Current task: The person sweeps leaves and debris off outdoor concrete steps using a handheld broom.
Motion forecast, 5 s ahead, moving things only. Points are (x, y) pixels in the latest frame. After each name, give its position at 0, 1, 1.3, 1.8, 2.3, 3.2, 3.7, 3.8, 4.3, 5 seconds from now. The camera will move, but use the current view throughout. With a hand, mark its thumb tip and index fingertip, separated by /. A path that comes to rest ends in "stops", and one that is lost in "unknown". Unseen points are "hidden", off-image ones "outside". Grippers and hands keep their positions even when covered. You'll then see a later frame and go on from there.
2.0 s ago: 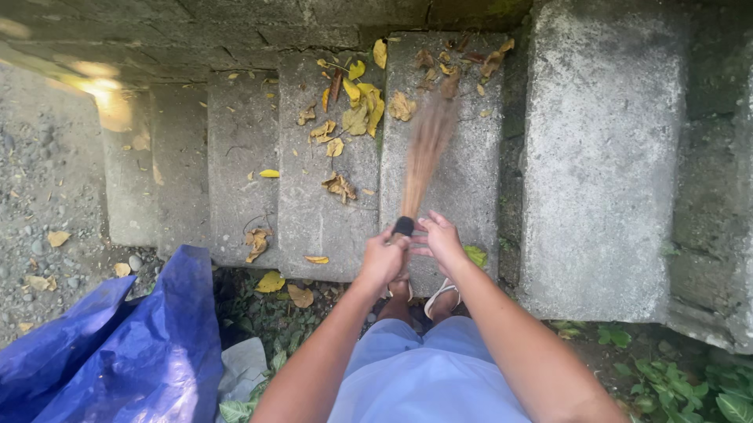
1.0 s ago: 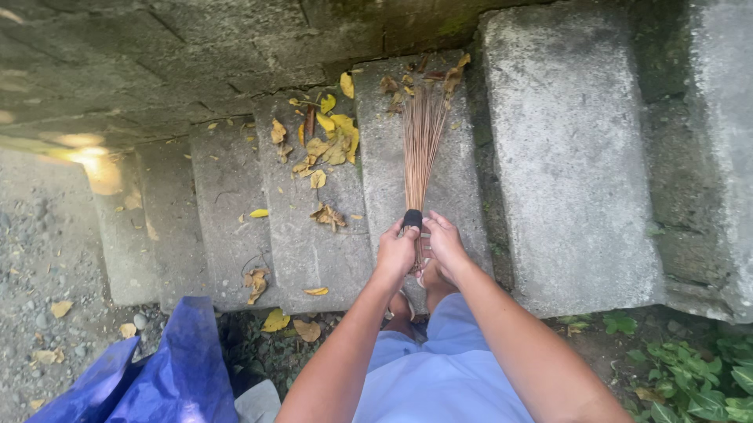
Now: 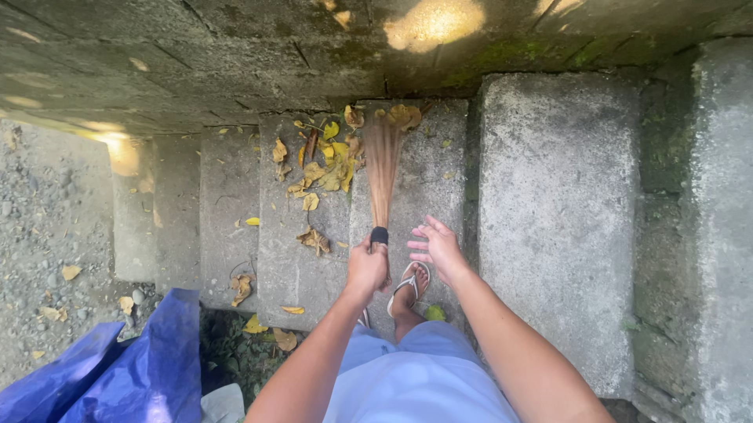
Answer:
stick broom with black band: (380, 197) (398, 194) (372, 179) (362, 204) (382, 230) (369, 237) (373, 237) (377, 237) (369, 246) (390, 262)
large dry yellow-brown leaf: (404, 116) (374, 124) (372, 117) (308, 140) stops
left hand: (384, 246)/(384, 240) (391, 237)/(389, 229) (367, 210)/(369, 220) (354, 253)/(355, 246) (368, 271)/(365, 265) (359, 286)/(362, 272) (358, 288)/(362, 274) (361, 292)/(366, 278) (351, 300)/(359, 286) (359, 314)/(368, 300)
right hand: (424, 228)/(428, 216) (406, 239)/(412, 228) (416, 235)/(422, 222) (388, 244)/(396, 234) (391, 268)/(401, 262) (363, 273)/(375, 264) (365, 278)/(379, 271) (367, 276)/(384, 264) (358, 285)/(376, 272) (372, 302)/(392, 292)

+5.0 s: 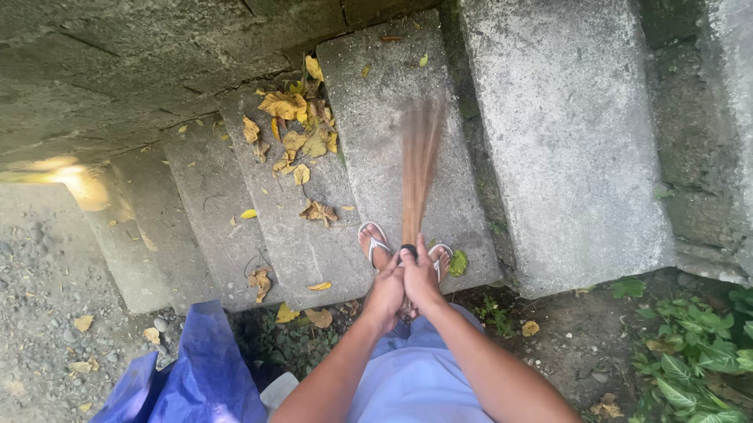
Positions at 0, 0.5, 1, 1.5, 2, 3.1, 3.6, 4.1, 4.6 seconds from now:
stick broom with black band: (414, 202) (403, 196) (401, 187) (390, 181) (387, 178) (395, 188) (365, 202) (360, 209) (378, 216)
left hand: (400, 264)/(403, 248) (396, 254)/(398, 244) (404, 251)/(402, 237) (395, 243)/(397, 229) (399, 237)/(400, 225) (403, 246)/(403, 233) (385, 258)/(387, 245) (369, 259)/(371, 250) (377, 265)/(380, 257)
right hand: (408, 248)/(424, 233) (398, 239)/(413, 217) (403, 235)/(413, 213) (395, 231)/(407, 210) (393, 221)/(403, 199) (400, 232)/(412, 206) (381, 245)/(389, 223) (371, 250)/(376, 230) (379, 257)/(388, 241)

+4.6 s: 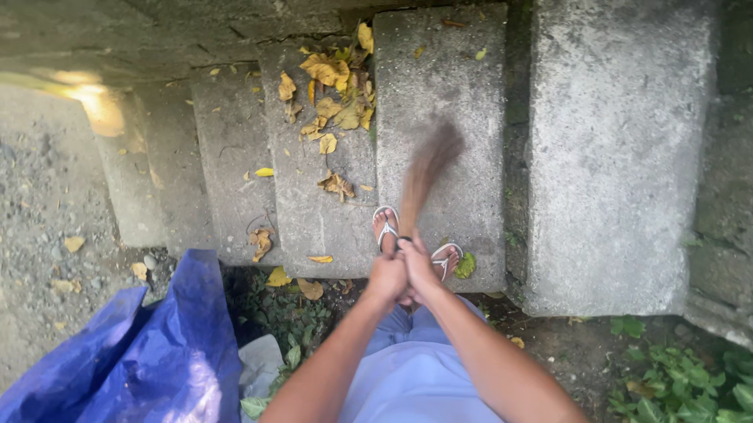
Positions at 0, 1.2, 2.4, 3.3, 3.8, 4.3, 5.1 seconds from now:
stick broom with black band: (413, 200) (393, 160) (480, 139) (468, 161) (459, 159) (468, 155) (437, 149)
left hand: (404, 249)/(406, 242) (388, 226)/(386, 209) (469, 191)/(467, 181) (458, 218)/(452, 207) (448, 219)/(444, 207) (459, 214)/(460, 207) (437, 199)/(430, 191)
right hand: (404, 241)/(414, 228) (391, 218)/(405, 202) (467, 183)/(472, 171) (456, 212)/(466, 198) (447, 208)/(456, 191) (456, 211)/(469, 192) (432, 196)/(439, 182)

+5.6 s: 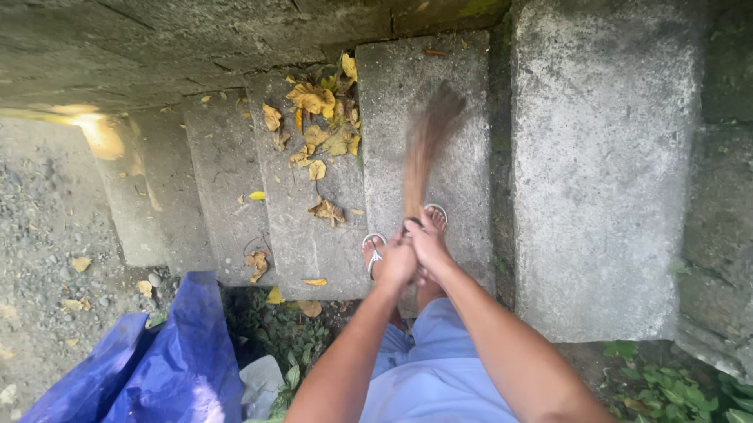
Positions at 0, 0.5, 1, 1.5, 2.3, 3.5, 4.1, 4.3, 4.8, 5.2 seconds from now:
stick broom with black band: (415, 182) (455, 166) (473, 166) (470, 158) (443, 158) (431, 138) (439, 133) (443, 147) (434, 145) (441, 138)
left hand: (409, 236)/(408, 227) (440, 217)/(436, 200) (459, 231)/(459, 216) (460, 218)/(457, 200) (449, 220)/(448, 208) (442, 191)/(439, 179) (446, 189)/(442, 178) (458, 207)/(443, 181) (444, 208)/(441, 196) (445, 192)/(435, 184)
right hand: (410, 221)/(418, 204) (443, 210)/(460, 195) (460, 210)/(478, 190) (464, 205)/(480, 185) (447, 202)/(456, 179) (437, 179)/(446, 156) (442, 178)/(452, 159) (455, 202)/(461, 178) (444, 196)/(452, 172) (442, 182)/(451, 161)

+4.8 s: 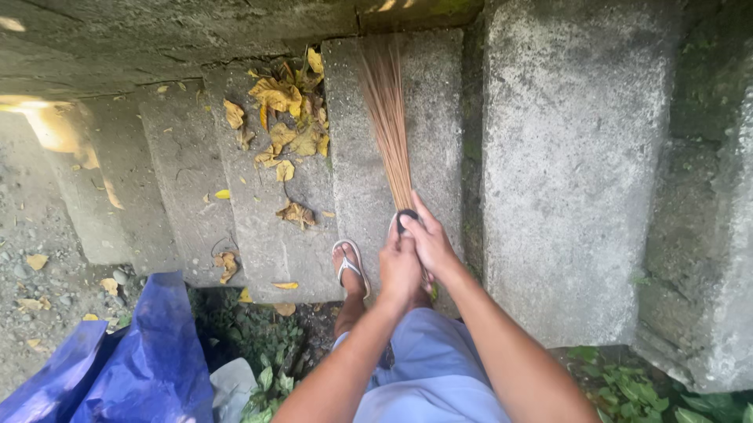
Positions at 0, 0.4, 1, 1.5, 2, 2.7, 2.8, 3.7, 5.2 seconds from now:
stick broom with black band: (397, 167) (404, 159) (404, 162) (419, 162) (433, 165) (397, 175) (363, 178) (407, 197) (413, 165)
left hand: (406, 235)/(404, 220) (408, 218)/(399, 206) (407, 222)/(402, 207) (421, 219)/(416, 207) (428, 234)/(426, 218) (399, 236)/(392, 222) (380, 249)/(377, 231) (400, 271)/(398, 248) (414, 225)/(408, 213)
right hand: (407, 221)/(416, 194) (405, 206)/(416, 182) (407, 210)/(419, 184) (418, 205)/(432, 181) (431, 223)/(447, 200) (397, 224)/(410, 197) (381, 232)/(393, 206) (401, 255)/(419, 228) (413, 213)/(428, 190)

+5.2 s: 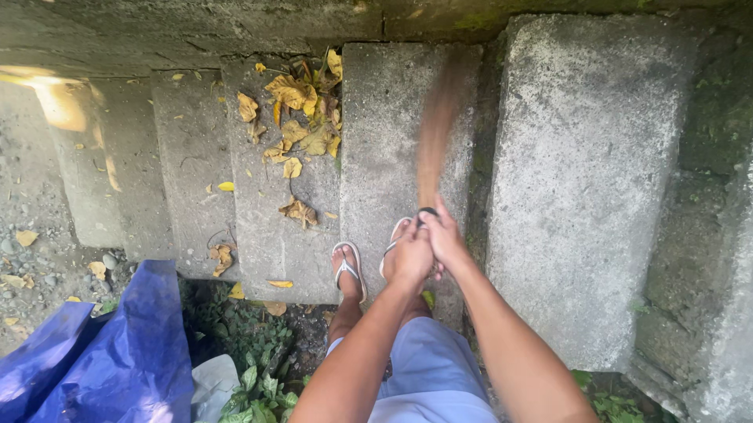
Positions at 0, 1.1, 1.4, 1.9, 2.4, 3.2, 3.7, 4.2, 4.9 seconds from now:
stick broom with black band: (428, 167) (438, 198) (389, 201) (405, 201) (433, 184) (423, 193) (381, 182) (381, 162) (368, 187)
left hand: (424, 227)/(418, 214) (421, 268)/(422, 250) (389, 270)/(392, 251) (400, 265)/(400, 247) (424, 242)/(421, 227) (429, 263)/(427, 238) (398, 251)/(393, 232) (380, 223)/(378, 209) (367, 252)/(365, 235)
right hand: (425, 215)/(440, 194) (424, 258)/(444, 238) (388, 255)/(403, 227) (402, 251)/(416, 228) (426, 233)/(441, 211) (426, 257)/(438, 226) (395, 234)/(403, 206) (383, 213)/(395, 193) (370, 231)/(387, 213)

